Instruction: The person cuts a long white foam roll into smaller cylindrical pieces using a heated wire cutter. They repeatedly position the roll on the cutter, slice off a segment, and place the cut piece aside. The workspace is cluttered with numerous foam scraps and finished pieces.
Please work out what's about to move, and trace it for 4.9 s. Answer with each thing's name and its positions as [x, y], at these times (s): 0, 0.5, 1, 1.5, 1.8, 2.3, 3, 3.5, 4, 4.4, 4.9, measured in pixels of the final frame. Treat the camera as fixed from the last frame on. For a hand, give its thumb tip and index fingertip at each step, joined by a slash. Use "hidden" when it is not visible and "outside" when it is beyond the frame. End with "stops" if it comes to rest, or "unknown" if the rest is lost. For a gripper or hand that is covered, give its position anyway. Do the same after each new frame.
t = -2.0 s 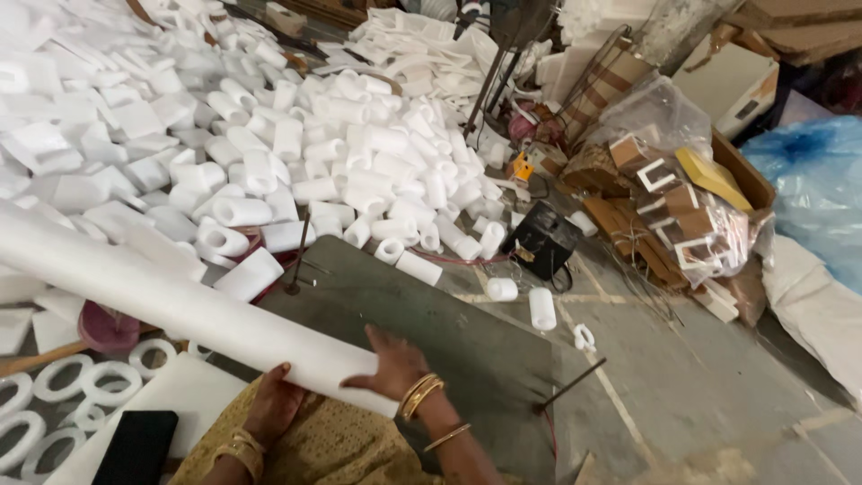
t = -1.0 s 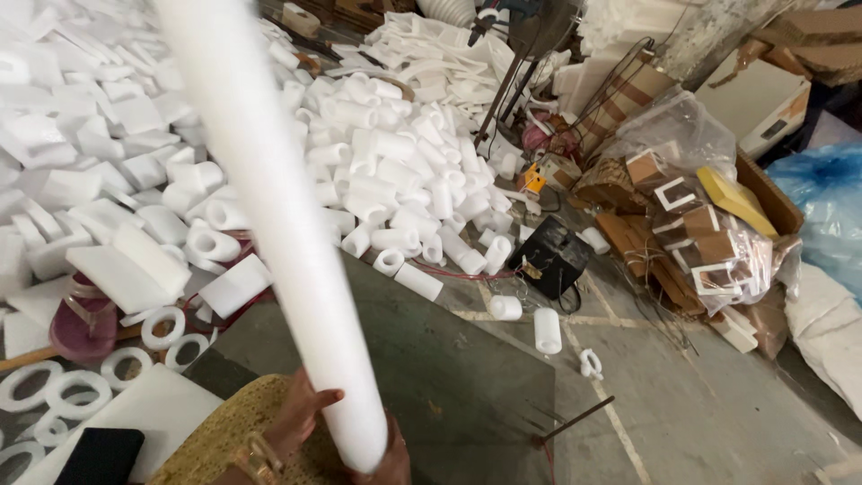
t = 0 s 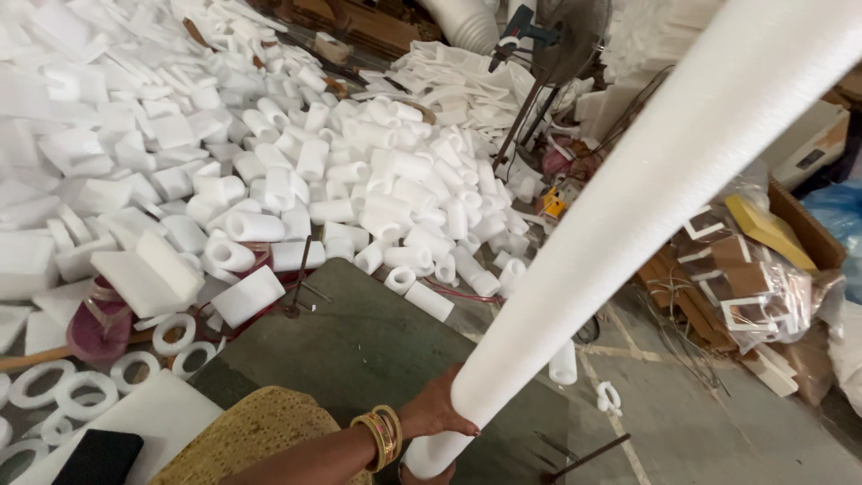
long white foam tube: [626, 222] [625, 275] [605, 260] [623, 305] [628, 302] [600, 317] [576, 299] [558, 291] [543, 268] [533, 272] [539, 250]
left hand: [477, 435]/[471, 365] [487, 429]/[482, 362] [494, 408]/[491, 347] [521, 416]/[523, 349] [523, 418]/[535, 360] [521, 399]/[528, 343] [505, 387]/[503, 328] [492, 371]/[492, 319] [480, 356]/[476, 303] [477, 351]/[473, 298] [474, 347]/[467, 290]
right hand: [410, 415]/[449, 413] [416, 407]/[452, 407] [424, 402]/[457, 402] [435, 427]/[471, 433] [437, 439]/[471, 449] [440, 422]/[475, 420] [431, 413]/[471, 411] [421, 405]/[458, 403] [415, 395]/[451, 393] [413, 394]/[445, 391] [411, 397]/[437, 390]

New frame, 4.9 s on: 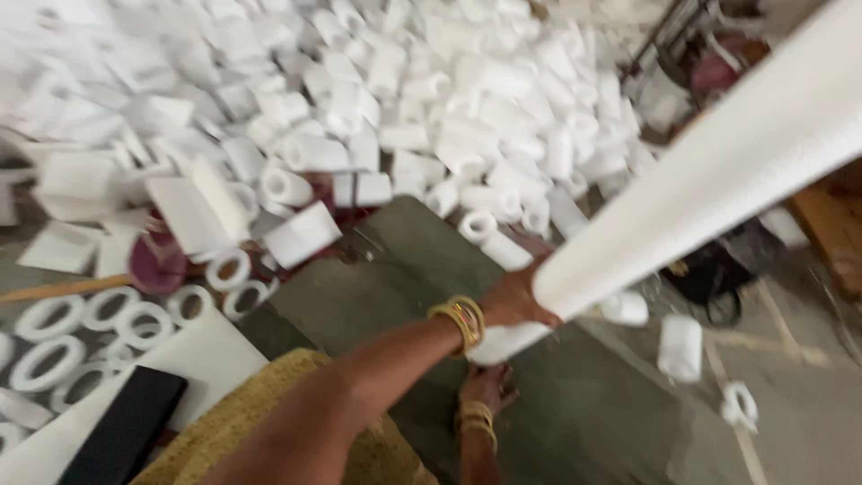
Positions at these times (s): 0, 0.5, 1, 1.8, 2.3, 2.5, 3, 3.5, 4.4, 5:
long white foam tube: [680, 199] [637, 212] [627, 217] [613, 214] [608, 210] [598, 198] [502, 158] [292, 301] [244, 324] [220, 314]
short white foam cylinder: hidden hidden hidden hidden hidden hidden hidden hidden [495, 450] outside
left hand: [561, 329]/[561, 249] [555, 327]/[557, 253] [555, 322]/[554, 246] [546, 308]/[544, 233] [546, 304]/[543, 227] [550, 286]/[536, 207] [523, 242]/[520, 196] [327, 337]/[325, 327] [303, 352]/[307, 350] [290, 357]/[302, 353]
right hand: [473, 359]/[505, 355] [472, 359]/[502, 352] [465, 355]/[494, 346] [460, 355]/[481, 339] [457, 353]/[476, 336] [446, 364]/[467, 345] [513, 396]/[518, 394] [446, 442]/[484, 377] [501, 476]/[580, 435] outside

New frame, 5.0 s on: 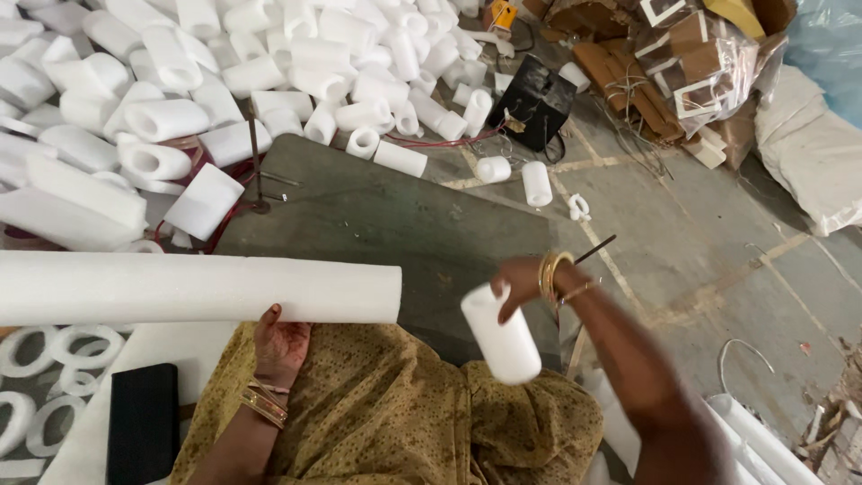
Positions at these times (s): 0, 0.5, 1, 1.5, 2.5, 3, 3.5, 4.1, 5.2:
long white foam tube: [195, 288] [166, 285] [145, 286] [312, 135] [579, 123] [539, 131] [481, 131] [485, 143] [547, 154]
left hand: [278, 295]/[283, 291] [281, 288]/[285, 285] [286, 301]/[289, 281] [416, 275]/[390, 226] [511, 249]/[498, 200] [505, 232]/[494, 180] [484, 214]/[470, 171] [499, 207]/[481, 161] [538, 214]/[521, 169]
right hand: [502, 326]/[498, 296] [365, 316]/[365, 242] [364, 337]/[374, 272] [395, 325]/[433, 282] [427, 278]/[468, 267] [427, 272]/[458, 263] [406, 260]/[441, 250] [413, 259]/[450, 253] [453, 261]/[486, 261]

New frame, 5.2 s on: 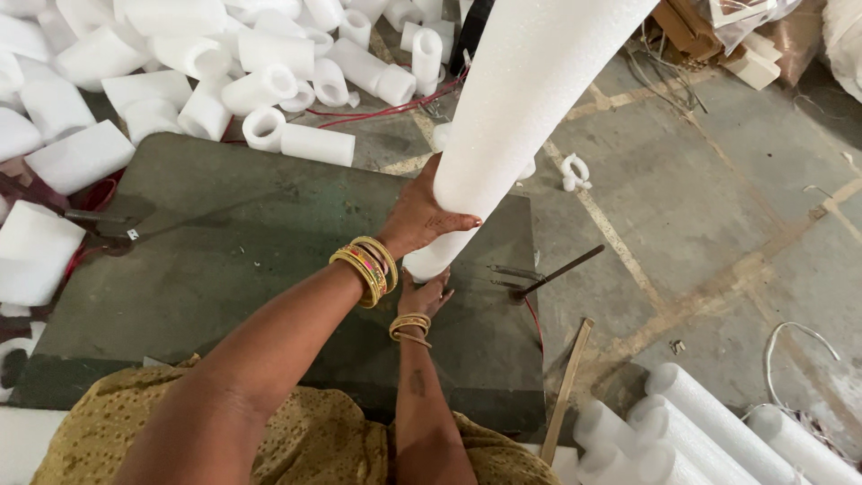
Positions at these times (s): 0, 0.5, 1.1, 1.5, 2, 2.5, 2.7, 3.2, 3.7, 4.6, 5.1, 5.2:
long white foam tube: [505, 115] [459, 113] [384, 105] [297, 60] outside outside outside outside outside [311, 153] [508, 104] [541, 87]
short white foam cylinder: hidden hidden hidden hidden hidden [345, 339] [349, 348] [253, 163] hidden hidden hidden hidden
left hand: [478, 224]/[453, 152] [446, 216]/[427, 141] [391, 207]/[366, 134] [341, 132]/[300, 68] [68, 199]/[69, 147] outside/[26, 301] outside/[33, 327] outside/[34, 344] [29, 377]/[77, 347] [345, 330]/[282, 243] [426, 343]/[408, 243] [433, 329]/[410, 226]
right hand: [404, 269]/[449, 263] [390, 287]/[423, 264] [359, 287]/[384, 263] [325, 314]/[336, 291] [318, 288]/[366, 210] [340, 371]/[396, 267] [357, 373]/[395, 288] [325, 231]/[318, 166] [167, 423]/[186, 307] [337, 359]/[386, 317] [367, 329]/[419, 314] [372, 322]/[422, 307]

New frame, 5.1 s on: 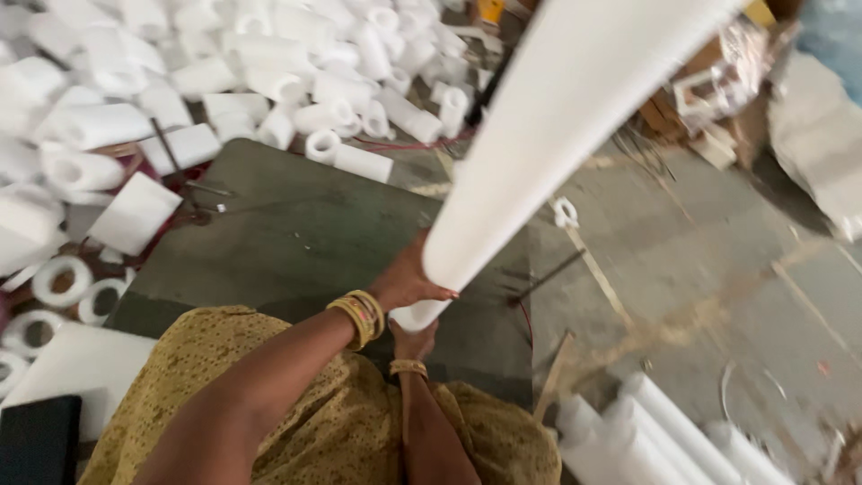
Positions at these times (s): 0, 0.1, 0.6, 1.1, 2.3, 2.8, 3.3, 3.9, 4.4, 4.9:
long white foam tube: [525, 141] [549, 133] [561, 95] [491, 123] [471, 145] [492, 155] [471, 154] [450, 140] [433, 135] [363, 88]
left hand: [455, 300]/[447, 228] [460, 292]/[449, 216] [465, 253]/[453, 185] [447, 231]/[431, 166] [469, 217]/[444, 158] [484, 222]/[460, 163] [474, 214]/[450, 156] [446, 208]/[421, 149] [438, 204]/[412, 144] [405, 147]/[363, 99]
right hand: [390, 314]/[433, 307] [393, 309]/[435, 303] [400, 283]/[437, 278] [378, 270]/[410, 266] [400, 270]/[429, 263] [413, 275]/[439, 271] [407, 288]/[430, 270] [392, 290]/[410, 266] [382, 292]/[400, 265] [364, 300]/[372, 275]

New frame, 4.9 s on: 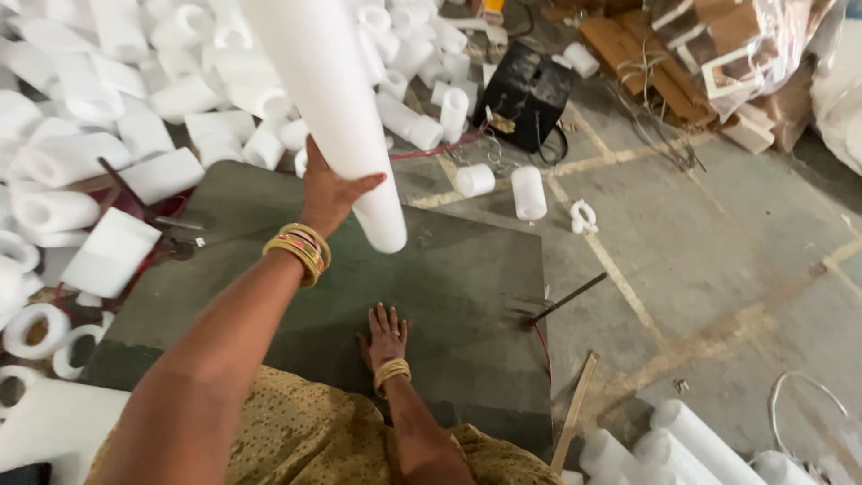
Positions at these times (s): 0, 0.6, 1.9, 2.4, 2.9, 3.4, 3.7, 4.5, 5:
long white foam tube: [334, 108] [94, 254] [2, 332] outside [301, 142] [486, 130] [504, 169] [477, 150] [416, 159]
left hand: [388, 172]/[336, 121] [167, 269]/[185, 255] [127, 332]/[162, 329] [193, 380]/[205, 335] [336, 316]/[308, 251] [439, 330]/[412, 252] [454, 328]/[436, 259] [459, 266]/[436, 208] [430, 247]/[399, 192]
right hand: [363, 329]/[371, 300] [343, 310]/[355, 240] [235, 302]/[258, 207] [269, 413]/[284, 330] [340, 381]/[395, 331] [367, 351]/[424, 330] [383, 341]/[436, 324] [392, 315]/[429, 298] [369, 302]/[404, 281]

